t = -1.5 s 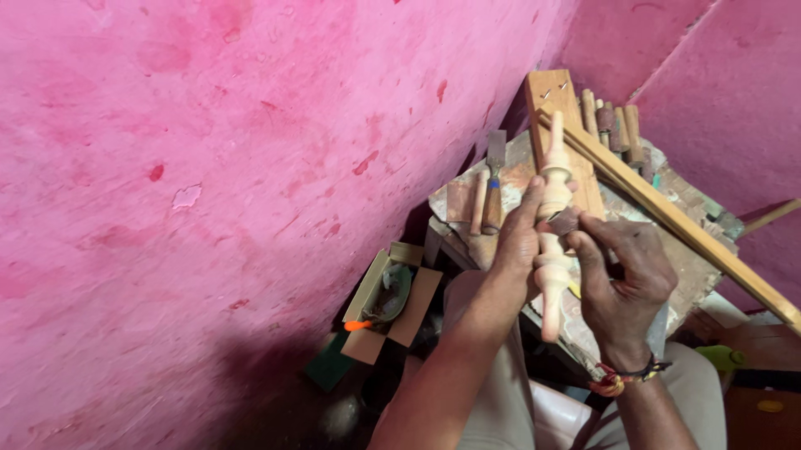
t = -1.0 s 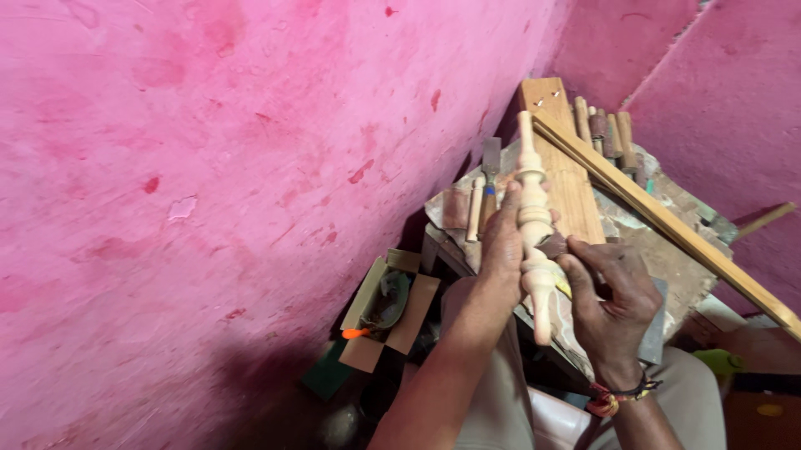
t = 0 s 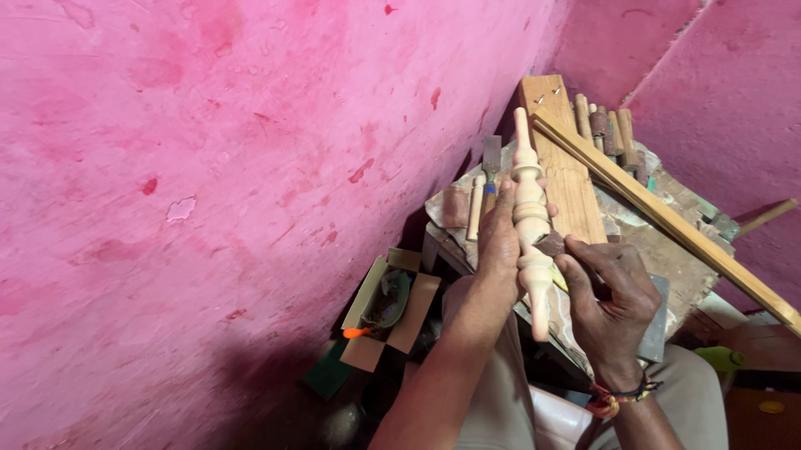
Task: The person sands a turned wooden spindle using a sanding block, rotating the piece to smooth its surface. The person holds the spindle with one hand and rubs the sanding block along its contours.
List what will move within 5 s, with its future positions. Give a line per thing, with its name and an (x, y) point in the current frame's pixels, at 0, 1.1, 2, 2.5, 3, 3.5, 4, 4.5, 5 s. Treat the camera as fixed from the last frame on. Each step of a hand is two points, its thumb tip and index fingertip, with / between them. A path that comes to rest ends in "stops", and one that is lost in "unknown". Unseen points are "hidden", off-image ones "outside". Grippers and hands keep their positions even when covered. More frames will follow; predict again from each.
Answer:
turned wooden spindle: (531, 222) (543, 223) (531, 223) (548, 221) (534, 221) (546, 221) (536, 223) (542, 226) (542, 226)
small brown sanding block: (549, 244) (556, 237) (550, 241) (556, 228) (549, 237) (558, 231) (550, 233) (560, 237) (554, 229)
left hand: (511, 182)/(537, 178) (514, 181)/(552, 182) (513, 183)/(545, 181) (515, 179)/(553, 179) (513, 182)/(547, 179) (515, 181)/(553, 179) stops

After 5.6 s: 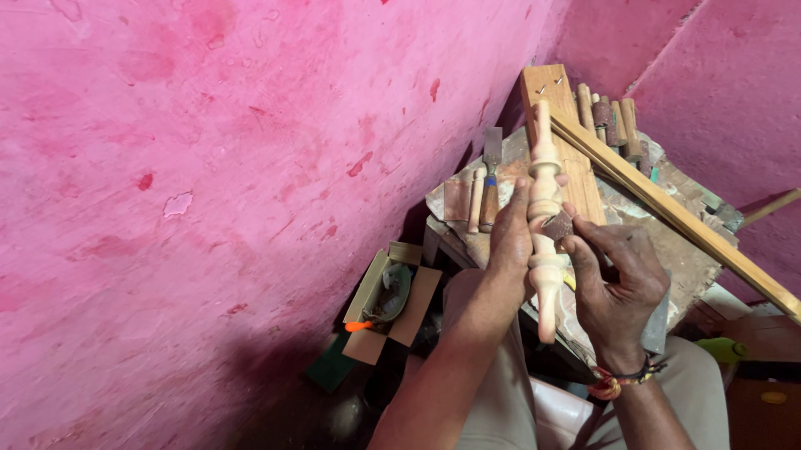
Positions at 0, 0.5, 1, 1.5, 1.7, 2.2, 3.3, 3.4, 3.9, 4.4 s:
left hand: (512, 180)/(547, 175) (523, 179)/(561, 184) (525, 176)/(559, 178) stops

